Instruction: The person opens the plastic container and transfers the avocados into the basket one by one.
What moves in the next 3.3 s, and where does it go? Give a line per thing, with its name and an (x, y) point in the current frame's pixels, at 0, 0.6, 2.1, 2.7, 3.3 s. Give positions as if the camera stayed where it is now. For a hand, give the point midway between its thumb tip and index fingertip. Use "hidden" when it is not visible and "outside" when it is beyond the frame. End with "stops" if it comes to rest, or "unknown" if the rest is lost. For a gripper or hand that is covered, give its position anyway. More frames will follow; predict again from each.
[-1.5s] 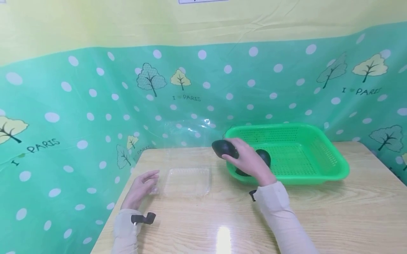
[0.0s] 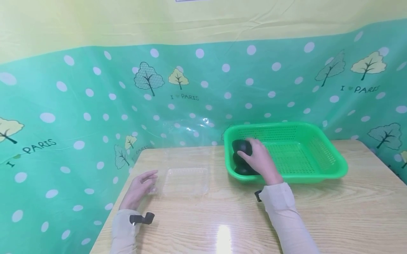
dark avocado: (243, 148) (245, 147) (256, 150) (257, 154) (256, 155)
right hand: (241, 145) (245, 145) (253, 147) (255, 151) (255, 151)

